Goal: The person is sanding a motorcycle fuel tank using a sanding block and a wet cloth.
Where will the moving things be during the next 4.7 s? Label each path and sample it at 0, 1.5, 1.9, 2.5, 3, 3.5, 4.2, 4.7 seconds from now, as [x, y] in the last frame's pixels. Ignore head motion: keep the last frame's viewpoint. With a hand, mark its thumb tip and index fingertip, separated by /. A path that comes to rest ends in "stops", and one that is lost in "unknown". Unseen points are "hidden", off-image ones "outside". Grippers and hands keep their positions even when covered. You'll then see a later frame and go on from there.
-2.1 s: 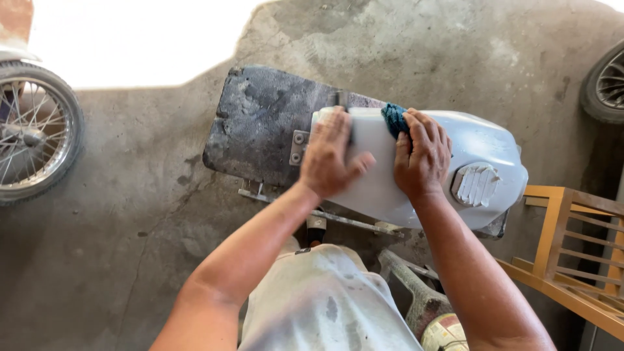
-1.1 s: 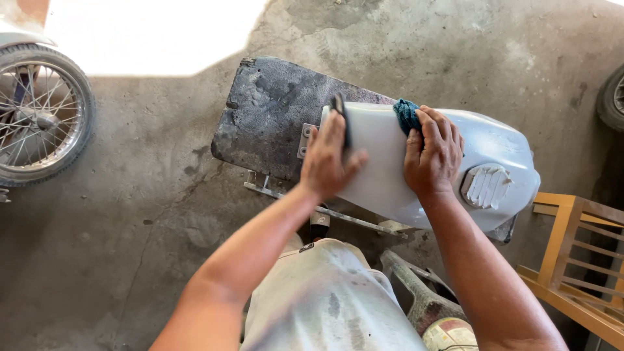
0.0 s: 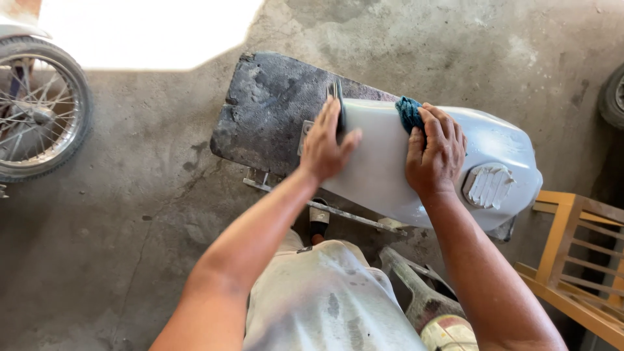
dark sanding block: [337, 103] [346, 99] [359, 100] [370, 109] [333, 106] [353, 110] [320, 140] [262, 154]
blue cloth: [409, 114] [405, 117] [405, 121] [413, 119] [412, 117] [413, 115] [386, 110] [334, 136]
left hand: [357, 134]/[335, 104] [378, 132]/[339, 101] [384, 127]/[355, 96] [385, 144]/[368, 107] [358, 133]/[330, 102] [373, 147]/[352, 116] [317, 162]/[317, 139] [251, 169]/[257, 150]
right hand: [417, 131]/[420, 112] [414, 132]/[415, 115] [416, 130]/[418, 113] [418, 128]/[421, 112] [419, 126]/[420, 112] [420, 124]/[421, 110] [390, 116]/[393, 100] [317, 146]/[315, 122]

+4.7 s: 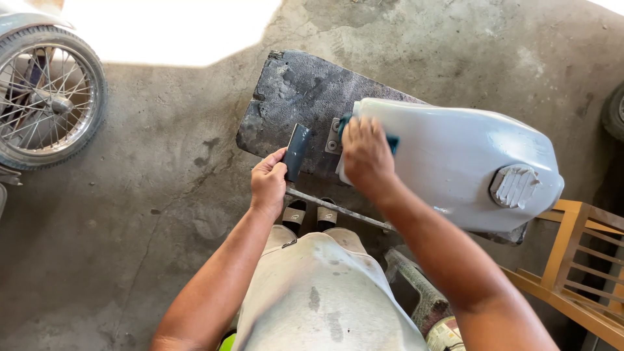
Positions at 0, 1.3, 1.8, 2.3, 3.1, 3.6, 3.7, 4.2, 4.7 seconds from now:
dark sanding block: [296, 151] [327, 155] [338, 158] [367, 163] [375, 170] [338, 160] [349, 154] [361, 159] [350, 157]
blue cloth: [369, 135] [430, 112] [437, 112] [435, 110] [435, 109] [434, 111] [432, 112] [433, 108] [438, 111]
left hand: [285, 165]/[292, 148] [327, 175]/[321, 153] [337, 181]/[337, 162] [356, 184]/[358, 173] [375, 193]/[372, 181] [343, 174]/[340, 162] [352, 177]/[351, 165] [354, 179]/[356, 166] [345, 178]/[347, 161]
right hand: [353, 145]/[350, 122] [436, 127]/[442, 106] [442, 128]/[442, 108] [439, 128]/[441, 108] [439, 129]/[441, 108] [439, 129]/[439, 109] [439, 129]/[439, 108] [442, 125]/[442, 105] [447, 126]/[449, 106]

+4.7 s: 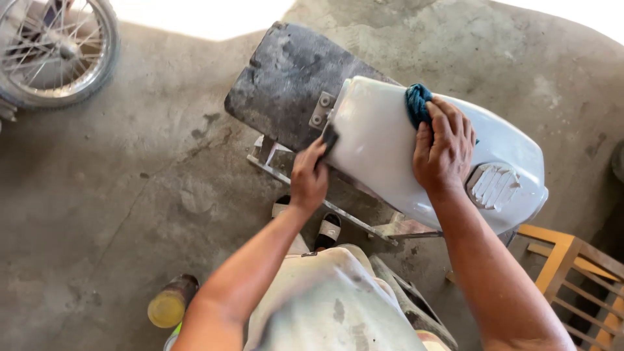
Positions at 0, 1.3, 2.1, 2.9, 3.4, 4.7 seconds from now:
dark sanding block: [329, 141] [349, 105] [335, 131] [360, 82] [293, 165] [261, 163]
blue cloth: [418, 104] [420, 111] [418, 114] [421, 116] [372, 90] [340, 152]
left hand: [319, 162]/[324, 145] [339, 126]/[344, 110] [330, 148]/[332, 127] [351, 103]/[355, 83] [285, 176]/[287, 164] [252, 170]/[256, 159]
right hand: [424, 121]/[430, 101] [424, 125]/[430, 106] [424, 125]/[430, 106] [424, 129]/[430, 108] [356, 94]/[361, 82] [309, 169]/[304, 146]

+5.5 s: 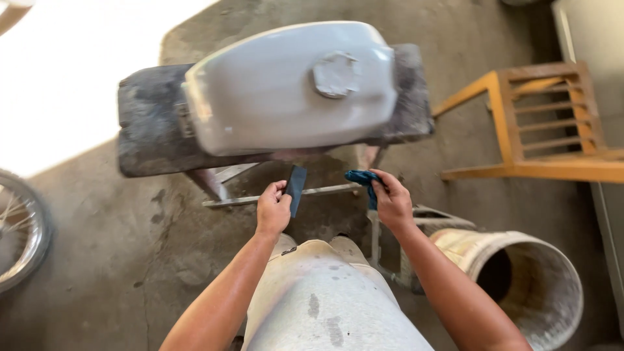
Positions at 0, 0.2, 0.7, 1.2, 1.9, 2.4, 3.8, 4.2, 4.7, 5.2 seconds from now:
dark sanding block: [294, 189] [341, 191] [450, 228] [469, 230] [524, 260] [534, 258] [545, 257] stops
blue cloth: [366, 182] [392, 206] [466, 259] [477, 263] [486, 264] [486, 264] [498, 267] [489, 263] [472, 269] [555, 289]
left hand: [287, 195]/[288, 185] [331, 193]/[337, 184] [446, 228]/[453, 220] [466, 229]/[472, 224] [515, 258]/[527, 247] [516, 261]/[536, 248] [526, 260]/[547, 246] stops
right hand: [373, 183]/[371, 172] [414, 208]/[410, 199] [520, 275]/[526, 267] [539, 302]/[563, 305] [516, 299]/[523, 293] [503, 294]/[498, 296] [482, 263]/[481, 251] [469, 264]/[476, 252] [461, 270]/[458, 266] [579, 308]/[587, 300]

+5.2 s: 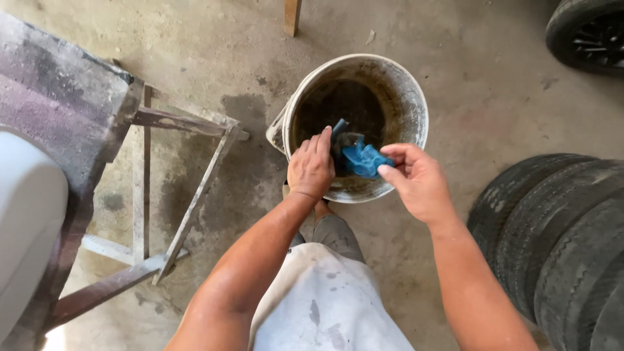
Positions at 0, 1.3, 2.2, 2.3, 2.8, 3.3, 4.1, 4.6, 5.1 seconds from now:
dark sanding block: [337, 133] [349, 139] [334, 125] [355, 116] [331, 125] [298, 144] [329, 164] [298, 170] [329, 168]
blue cloth: [366, 159] [355, 155] [379, 153] [363, 143] [342, 131] [329, 137] [344, 162] [318, 150] [342, 155]
left hand: [327, 156]/[328, 128] [344, 154]/[346, 137] [331, 152]/[329, 133] [346, 143]/[350, 120] [329, 146]/[329, 127] [299, 159]/[293, 142] [325, 173]/[326, 156] [297, 174]/[290, 162] [331, 174]/[327, 153]
right hand: [381, 169]/[382, 152] [368, 116]/[363, 127] [447, 162]/[438, 153] [405, 135]/[400, 125] [355, 102]/[345, 118] [334, 139]/[334, 131] [351, 113]/[341, 132] [323, 161]/[321, 146] [337, 146]/[338, 140]

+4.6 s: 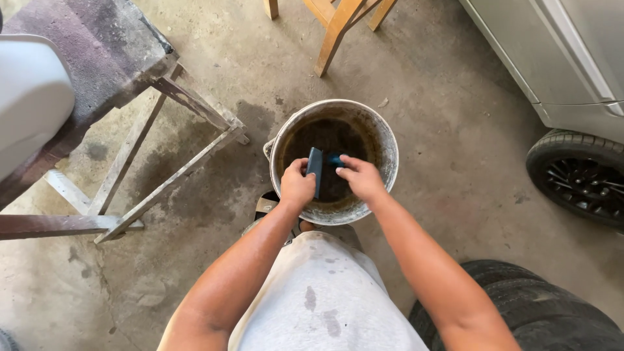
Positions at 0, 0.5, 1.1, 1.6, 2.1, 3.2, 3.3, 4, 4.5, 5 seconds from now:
dark sanding block: [314, 171] [346, 175] [332, 205] [220, 221] [89, 263] outside outside outside outside outside
blue cloth: [336, 161] [359, 169] [338, 181] [231, 208] [46, 257] outside outside outside outside outside
left hand: [312, 174]/[310, 161] [346, 180]/[349, 161] [327, 193]/[331, 180] [217, 228]/[217, 211] [86, 263]/[76, 252] outside outside outside outside outside
right hand: [339, 170]/[341, 158] [362, 156]/[363, 153] [331, 167]/[339, 171] [218, 205]/[229, 198] [33, 265]/[42, 250] outside outside outside outside outside

